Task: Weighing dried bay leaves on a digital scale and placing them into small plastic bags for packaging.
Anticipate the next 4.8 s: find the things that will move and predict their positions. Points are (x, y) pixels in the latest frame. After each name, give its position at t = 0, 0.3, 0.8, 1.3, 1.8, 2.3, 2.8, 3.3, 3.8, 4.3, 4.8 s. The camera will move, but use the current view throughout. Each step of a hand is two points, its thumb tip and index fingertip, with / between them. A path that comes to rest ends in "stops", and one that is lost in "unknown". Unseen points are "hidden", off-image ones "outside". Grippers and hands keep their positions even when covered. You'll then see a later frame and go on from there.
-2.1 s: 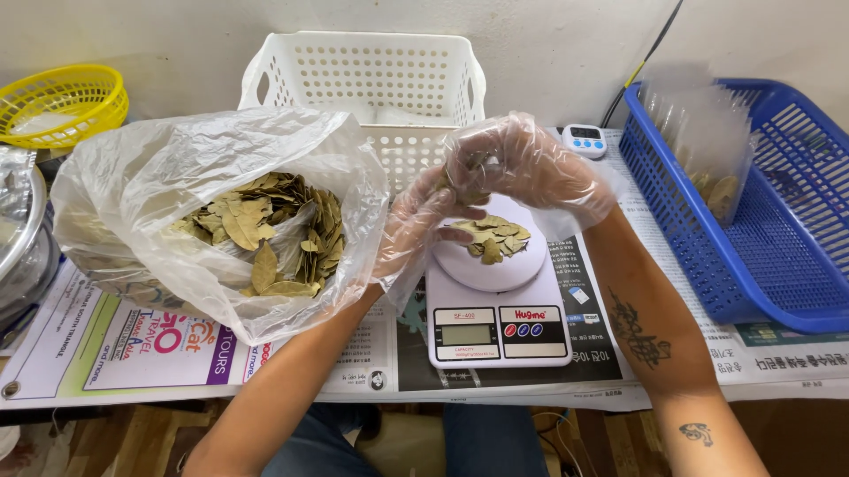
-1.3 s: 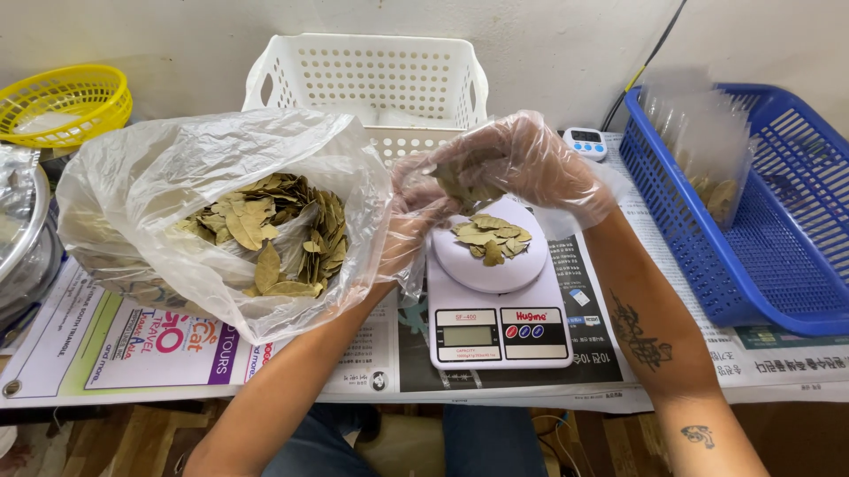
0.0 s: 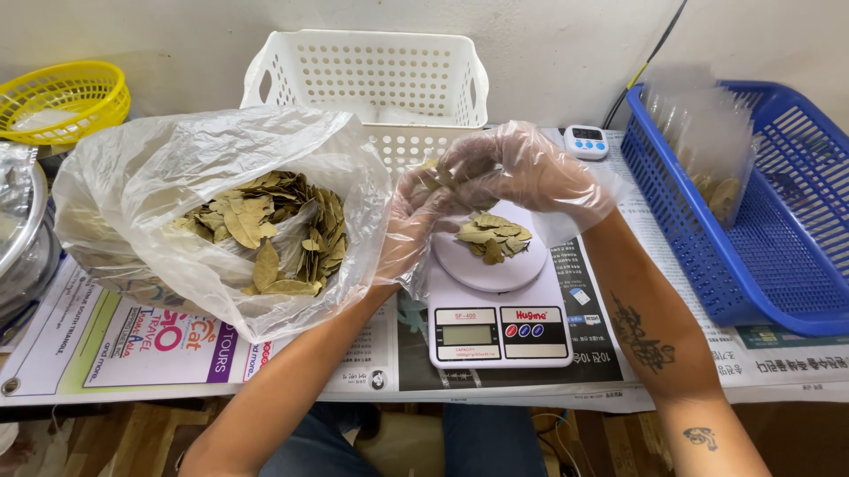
small clear plastic bag with bay leaves: (458, 176) (456, 173) (452, 172) (463, 167) (472, 165) (470, 175) (473, 170) (473, 169) (455, 163) (461, 171) (472, 177)
left hand: (455, 188)/(438, 170) (467, 199)/(445, 169) (466, 147)/(494, 150) (435, 180)/(439, 180) (442, 187)/(446, 182) (421, 167)/(423, 156) (440, 185)/(440, 169) (440, 183)/(439, 171) (437, 178)/(437, 167) (470, 191)/(459, 168) (434, 140)/(411, 139)
right hand: (460, 190)/(439, 176) (444, 150)/(449, 143) (454, 160)/(444, 151) (488, 142)/(451, 145) (477, 141)/(479, 136) (484, 141)/(475, 135) (489, 126)/(477, 127) (478, 144)/(469, 134) (456, 190)/(454, 180) (484, 129)/(473, 158) (462, 175)/(452, 163)

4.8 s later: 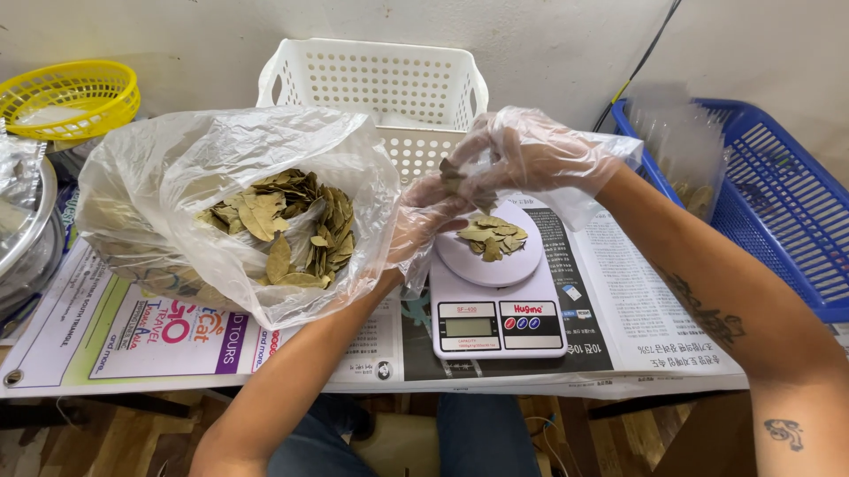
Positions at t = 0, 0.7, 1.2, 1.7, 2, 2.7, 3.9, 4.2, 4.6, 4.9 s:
small clear plastic bag with bay leaves: (467, 183) (465, 189) (464, 187) (467, 179) (466, 178) (464, 178) (455, 184) (454, 176) (452, 182) (447, 181)
left hand: (429, 147)/(407, 146) (475, 204)/(463, 179) (472, 205)/(462, 171) (472, 208)/(477, 192) (472, 203)/(480, 197) (480, 210)/(473, 201) (460, 188)/(458, 177) (450, 176)/(454, 173) (450, 182)/(434, 179) (444, 180)/(434, 181)
right hand: (460, 178)/(450, 167) (466, 178)/(456, 174) (474, 180)/(466, 170) (461, 160)/(456, 163) (474, 158)/(479, 164) (462, 158)/(460, 157) (461, 179)/(474, 175) (489, 144)/(477, 144) (507, 222)/(510, 198) (489, 235)/(489, 212)

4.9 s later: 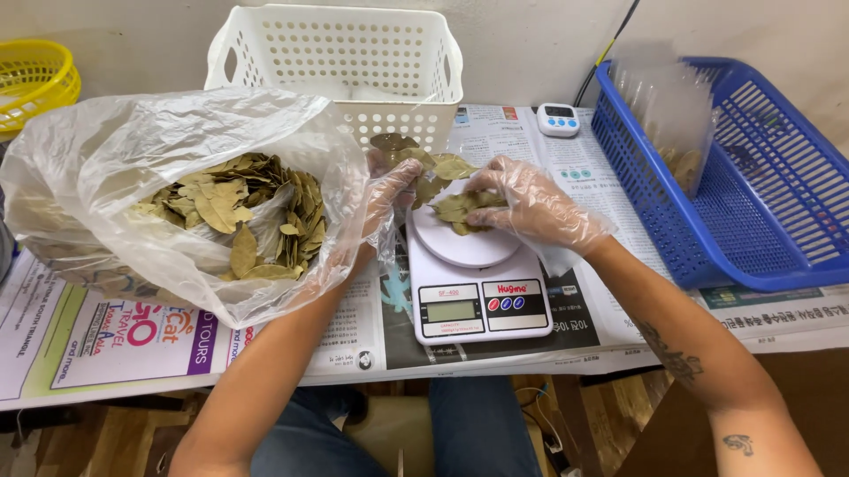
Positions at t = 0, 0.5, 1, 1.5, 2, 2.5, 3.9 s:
small clear plastic bag with bay leaves: (422, 160) (418, 160) (412, 156) (428, 171) (433, 170) (443, 167) (443, 165)
bunch of dried bay leaves: (467, 207) (474, 181) (497, 144) (496, 141) (493, 140) (489, 138) (500, 138)
left hand: (418, 160)/(409, 161) (402, 160)/(389, 158) (402, 152)/(384, 153) (423, 164)/(409, 163) (429, 166)/(413, 169) (437, 174)/(415, 170) (431, 182)/(420, 171)
right hand: (467, 217)/(467, 192) (467, 174)/(462, 164) (503, 136)/(504, 117) (498, 138)/(510, 111) (500, 135)/(511, 126) (492, 141)/(500, 131) (495, 130)/(499, 125)

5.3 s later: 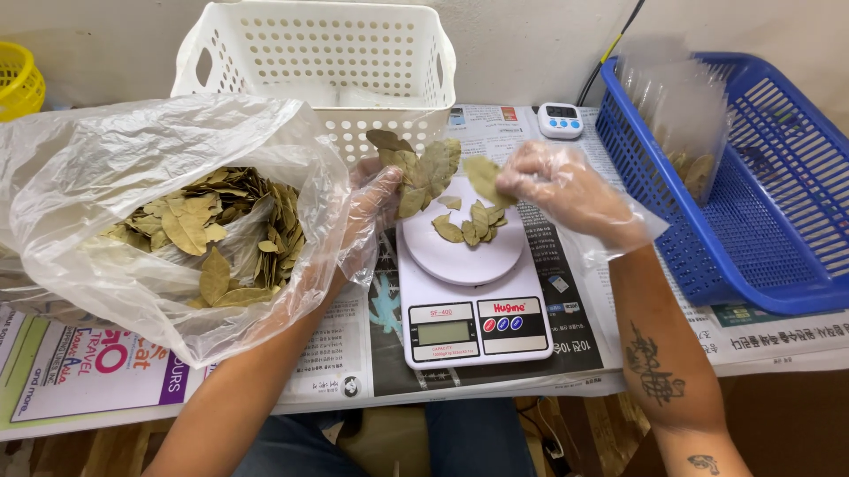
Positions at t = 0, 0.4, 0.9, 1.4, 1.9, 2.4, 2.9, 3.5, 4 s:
small clear plastic bag with bay leaves: (424, 164) (431, 169) (444, 177) (452, 183) (448, 178) (446, 177) (443, 184) (437, 195) (438, 190)
single dried bay leaf: (487, 180) (468, 238) stops
left hand: (405, 167)/(398, 167) (409, 170)/(402, 167) (431, 182)/(409, 168) (436, 187)/(418, 174) (429, 183)/(411, 170) (452, 199)/(440, 176) (437, 181)/(430, 169) (444, 200)/(439, 183) (445, 198)/(436, 182)
right hand: (491, 170)/(492, 187) (484, 186)/(464, 177) (470, 183)/(465, 165) (476, 177)/(465, 178) (501, 166)/(478, 180) (483, 152)/(492, 148) (458, 175)/(461, 166) (463, 204)/(420, 173) (456, 168)/(476, 158)

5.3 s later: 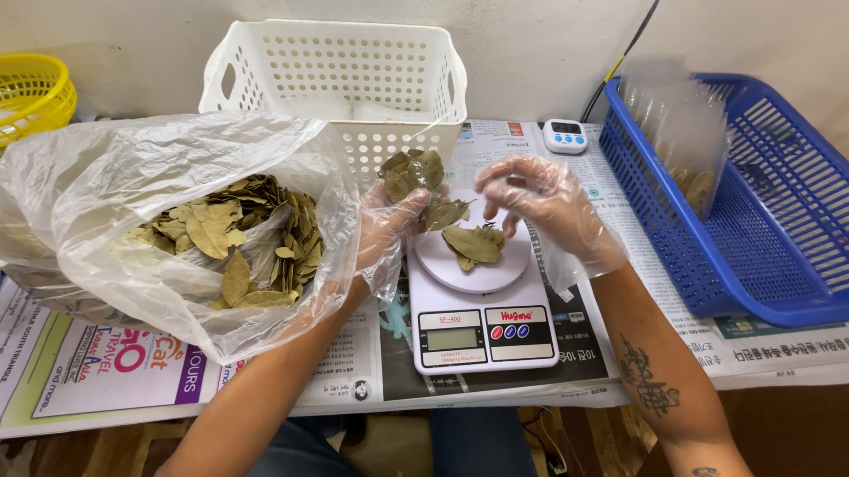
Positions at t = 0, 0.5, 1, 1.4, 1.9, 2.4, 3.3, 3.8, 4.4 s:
small clear plastic bag with bay leaves: (424, 183) (447, 191) (429, 181) (429, 179) (429, 179) (438, 184) (437, 183) (440, 191) (436, 191)
single dried bay leaf: (471, 244) (471, 244) (471, 249) (470, 254) (530, 178) (495, 154) (474, 179) (465, 189) (462, 185)
left hand: (446, 184)/(431, 169) (453, 206)/(436, 189) (435, 191)/(417, 177) (432, 194)/(415, 176) (431, 192)/(414, 173) (441, 196)/(422, 175) (443, 195)/(424, 181) stops
right hand: (479, 185)/(470, 183) (482, 194)/(474, 182) (475, 260)/(482, 240) (474, 263)/(484, 252) (533, 198)/(541, 181) (507, 159)/(514, 140) (495, 152)/(490, 141) (469, 173)/(472, 162) (477, 166)/(481, 155)

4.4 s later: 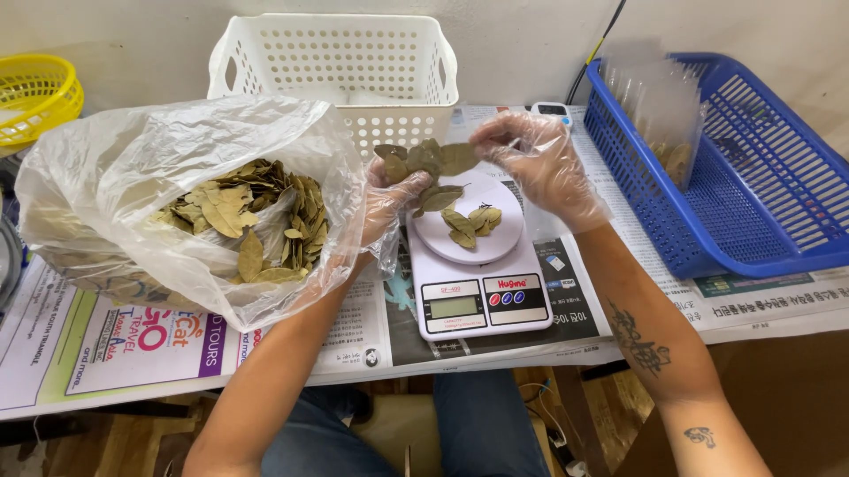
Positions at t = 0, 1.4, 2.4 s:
small clear plastic bag with bay leaves: (431, 168) (459, 182) (487, 185)
single dried bay leaf: (455, 159) (470, 154) (492, 154)
left hand: (438, 172)/(422, 165) (471, 217)/(463, 187) (499, 192)/(490, 180)
right hand: (468, 141)/(472, 132) (470, 156)/(468, 132) (501, 196)/(510, 154)

